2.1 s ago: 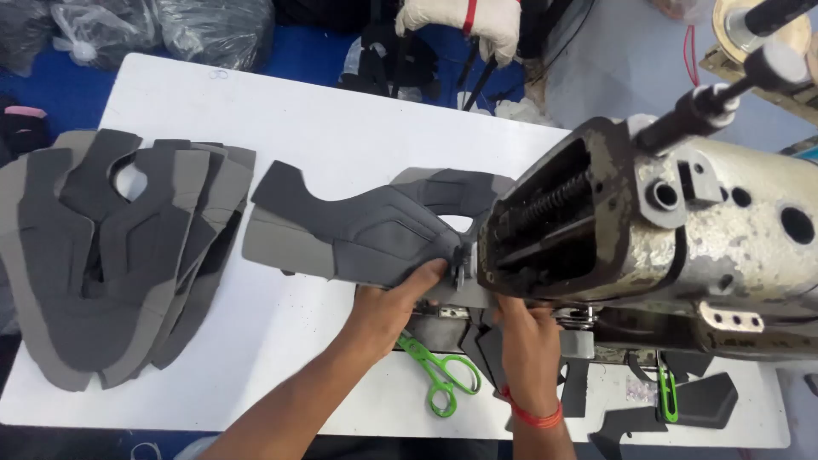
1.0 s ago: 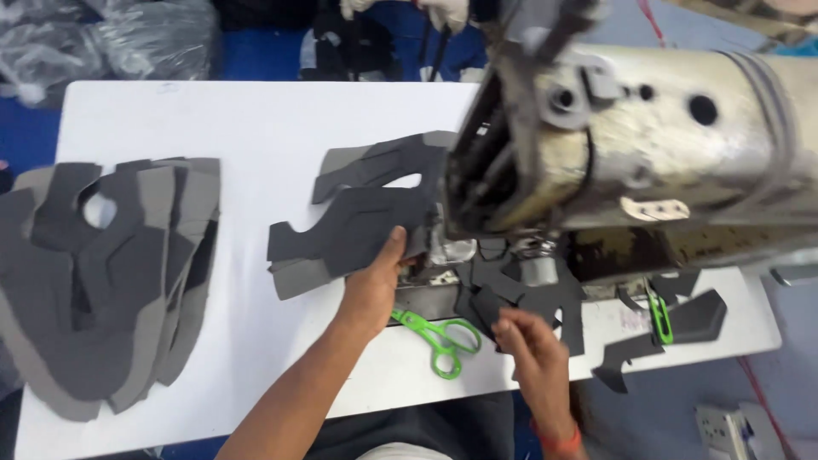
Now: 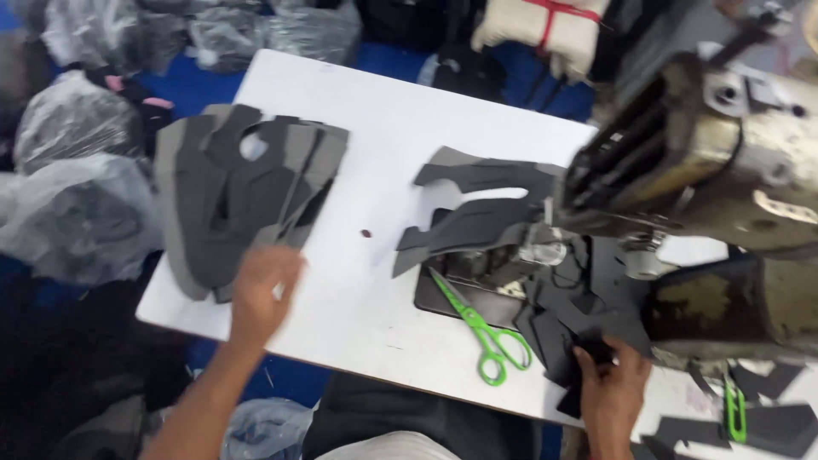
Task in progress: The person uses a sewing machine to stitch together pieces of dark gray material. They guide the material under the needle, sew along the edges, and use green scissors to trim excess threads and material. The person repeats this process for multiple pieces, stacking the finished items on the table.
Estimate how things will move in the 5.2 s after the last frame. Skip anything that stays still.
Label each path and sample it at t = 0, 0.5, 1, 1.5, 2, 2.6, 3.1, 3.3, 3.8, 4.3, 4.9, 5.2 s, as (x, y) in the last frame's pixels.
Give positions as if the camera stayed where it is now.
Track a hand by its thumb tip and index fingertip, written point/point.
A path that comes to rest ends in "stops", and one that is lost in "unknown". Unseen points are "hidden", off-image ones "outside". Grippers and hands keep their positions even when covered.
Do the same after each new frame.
gray and black shoe upper: (227, 204) (235, 214) (188, 217) (403, 307) (505, 345) (507, 333) (508, 336) (509, 336) (501, 340) (480, 337) stops
small dark gray overlay piece: (592, 351) (653, 346) (430, 377) (461, 396) (649, 384) (478, 352) (483, 351) (484, 350) (471, 357) (443, 342) stops
left hand: (297, 267)/(299, 263) (224, 218)/(168, 219) (154, 195)/(139, 189) (340, 339)/(349, 298) (472, 360)/(482, 341) (453, 347)/(474, 348) (478, 378)/(479, 355) (478, 376)/(480, 363) (468, 369)/(467, 370) (441, 357)/(444, 349) (447, 369)/(432, 361) (446, 363)/(444, 342)
right hand: (579, 353)/(608, 340) (724, 386)/(731, 383) (460, 399)/(450, 386) (477, 408)/(465, 378) (630, 433)/(650, 411) (478, 406)/(485, 378) (481, 396)/(481, 375) (483, 396)/(480, 374) (525, 382)/(527, 364) (494, 382)/(490, 356) (466, 389)/(480, 356) (467, 393)/(480, 358)

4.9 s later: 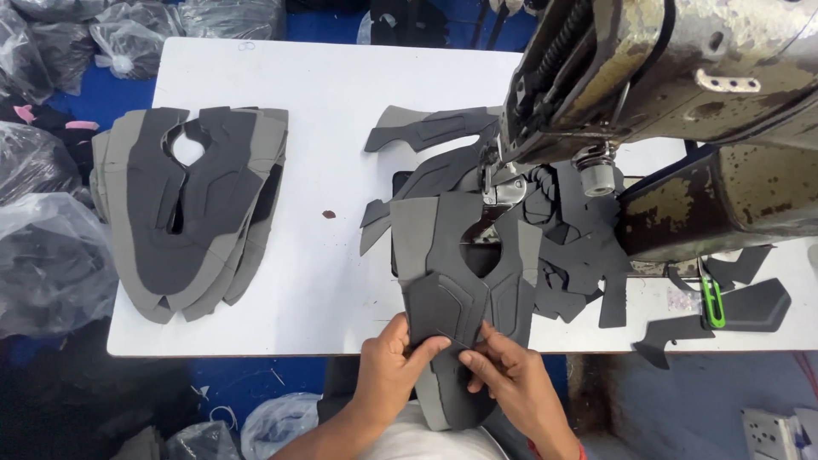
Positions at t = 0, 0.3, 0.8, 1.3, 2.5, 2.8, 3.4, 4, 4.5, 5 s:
gray and black shoe upper: (467, 307) (469, 307) (481, 314) (496, 291) (497, 293) (495, 293) (483, 301) (487, 305) (523, 319) (531, 320)
small dark gray overlay piece: (437, 317) (438, 315) (426, 307) (424, 288) (426, 288) (425, 286) (444, 297) (463, 314) (497, 321) (510, 326)
left hand: (443, 343)/(427, 338) (440, 338)/(434, 317) (453, 349)/(455, 333) (456, 330)/(449, 306) (458, 332)/(450, 307) (456, 330)/(449, 303) (467, 341)/(465, 315) (478, 362)/(472, 337) (505, 360)/(494, 320) (516, 325)/(495, 320)
right hand: (467, 357)/(474, 321) (468, 362)/(475, 324) (562, 342)/(576, 319) (536, 344)/(554, 307) (539, 341)/(556, 304) (536, 341)/(554, 305) (564, 326)/(598, 295) (502, 360)/(503, 337) (525, 378)/(528, 353) (531, 387)/(538, 361)

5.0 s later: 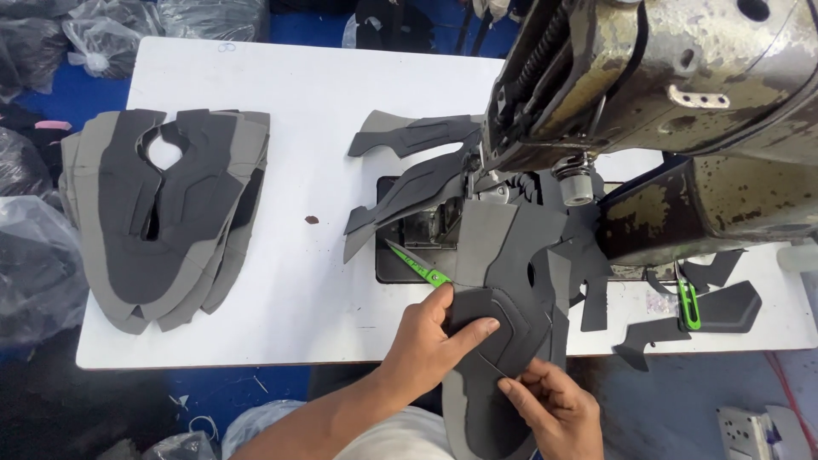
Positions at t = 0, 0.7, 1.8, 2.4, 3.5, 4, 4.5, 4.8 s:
gray and black shoe upper: (509, 319) (495, 310) (489, 277) (487, 257) (485, 235) (459, 236) (438, 224) (423, 235)
small dark gray overlay piece: (488, 326) (485, 328) (484, 271) (488, 232) (482, 208) (468, 210) (459, 200) (462, 204)
left hand: (493, 324)/(472, 319) (463, 297)/(442, 315) (467, 231)/(450, 250) (462, 199)/(453, 207) (456, 217)/(434, 175) (450, 184)/(452, 144) (452, 188)/(459, 165) (449, 215)/(453, 164)
right hand: (509, 386)/(516, 361) (503, 387)/(519, 355) (507, 335)/(528, 287) (505, 288)/(536, 233) (504, 235)/(512, 236) (484, 228)/(502, 216) (465, 218)/(479, 208) (476, 220)/(485, 205)

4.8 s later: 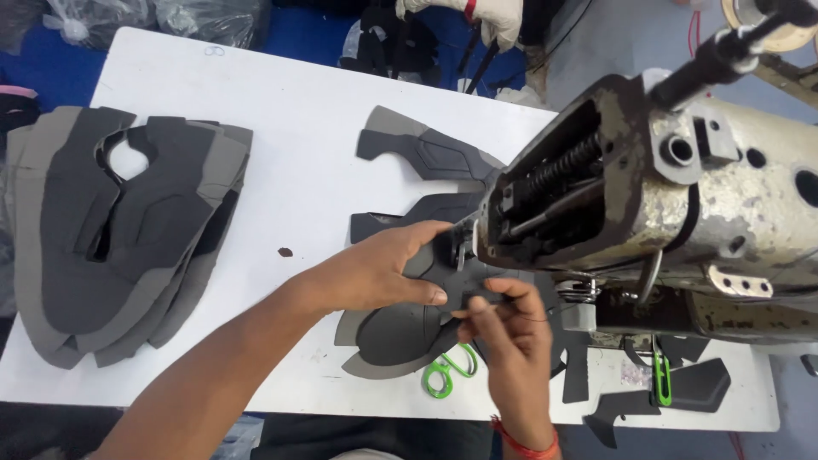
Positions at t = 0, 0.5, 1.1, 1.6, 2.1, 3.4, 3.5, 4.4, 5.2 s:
gray and black shoe upper: (424, 166) (424, 166) (424, 166) (424, 166) (424, 166) (424, 166) (424, 166) (424, 166) (272, 247)
gray and black shoe upper: (415, 313) (427, 308) (434, 276) (448, 285) (452, 289) (451, 275) (453, 276) (468, 275) (469, 284)
small dark gray overlay piece: (463, 284) (475, 281) (469, 299) (496, 315) (505, 320) (411, 223) (412, 221) (428, 228) (358, 264)
green-handled scissors: (444, 369) (444, 369) (444, 369) (444, 369) (444, 369) (444, 369) (444, 369) (423, 351) (391, 386)
left hand: (448, 303)/(458, 235) (446, 295)/(466, 229) (450, 254)/(460, 195) (455, 246)/(454, 204) (457, 240)/(455, 217) (448, 269)/(420, 224) (450, 269)/(420, 225) (401, 210)/(391, 193) (319, 318)/(310, 269)
right hand: (475, 303)/(486, 286) (492, 290)/(501, 270) (458, 353)/(447, 360) (470, 337)/(474, 347) (480, 338)/(494, 323) (519, 284)/(517, 275) (520, 283)/(519, 273) (442, 391)/(456, 360) (392, 443)/(416, 412)

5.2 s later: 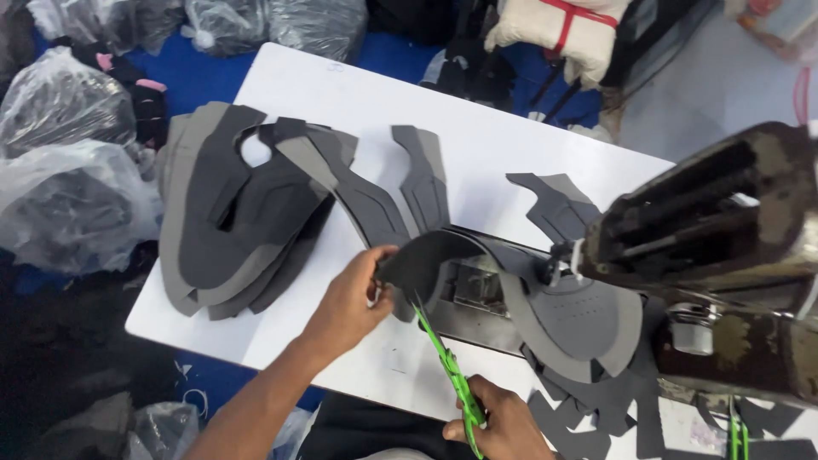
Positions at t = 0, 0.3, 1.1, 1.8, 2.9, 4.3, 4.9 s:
gray and black shoe upper: (383, 217) (377, 229) (375, 225) (457, 134) hidden hidden hidden
gray and black shoe upper: (537, 287) (539, 289) (537, 287) (547, 288) (547, 288) (486, 244) (522, 226)
small dark gray overlay piece: (428, 256) (428, 260) (426, 257) (490, 241) (490, 241) (471, 247) (494, 221)
green-handled scissors: (452, 371) (434, 367) (426, 341) (452, 340) (458, 352) stops
left hand: (393, 296)/(392, 250) (389, 305)/(388, 251) (388, 301)/(389, 249) (365, 199)/(361, 148) (406, 317)/(411, 317) (522, 271)/(522, 266) (516, 248)/(497, 267)
right hand: (442, 429)/(465, 406) (427, 433)/(453, 409) (415, 394)/(459, 367) (462, 383)/(481, 371) (649, 406)/(682, 366) (600, 308)/(599, 296) (642, 299)/(654, 280)

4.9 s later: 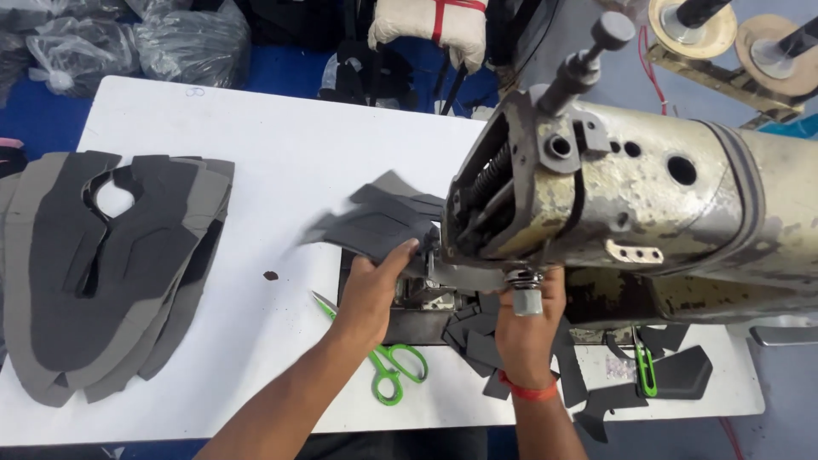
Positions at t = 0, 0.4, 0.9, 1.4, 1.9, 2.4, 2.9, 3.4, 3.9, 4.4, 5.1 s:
gray and black shoe upper: (403, 230) (399, 233) (400, 239) (386, 242) (382, 243) (373, 240) (372, 241) (370, 258) stops
gray and black shoe upper: (102, 268) (102, 268) (102, 268) (102, 268) (102, 268) (102, 268) (102, 268) (102, 268) (102, 268) (125, 279) (292, 398)
small dark gray overlay piece: (381, 230) (383, 232) (387, 234) (372, 230) (376, 232) (374, 237) (365, 252) (376, 267) (376, 267) (376, 267) hidden
left hand: (406, 252)/(395, 273) (417, 244)/(421, 254) (421, 254)/(424, 253) (414, 246)/(416, 264) (418, 259)/(426, 265) (419, 255)/(419, 250) (399, 254)/(403, 258) (352, 425)/(351, 416) (55, 293)/(26, 289) (110, 297)/(21, 295) outside/(204, 435)
right hand: (514, 277)/(523, 256) (483, 262)/(467, 250) (465, 257)/(463, 225) (445, 240)/(436, 210) (550, 245)/(545, 241) (490, 275)/(487, 277) (543, 376)/(542, 366) (532, 341)/(543, 327) (568, 300)/(575, 289) unknown

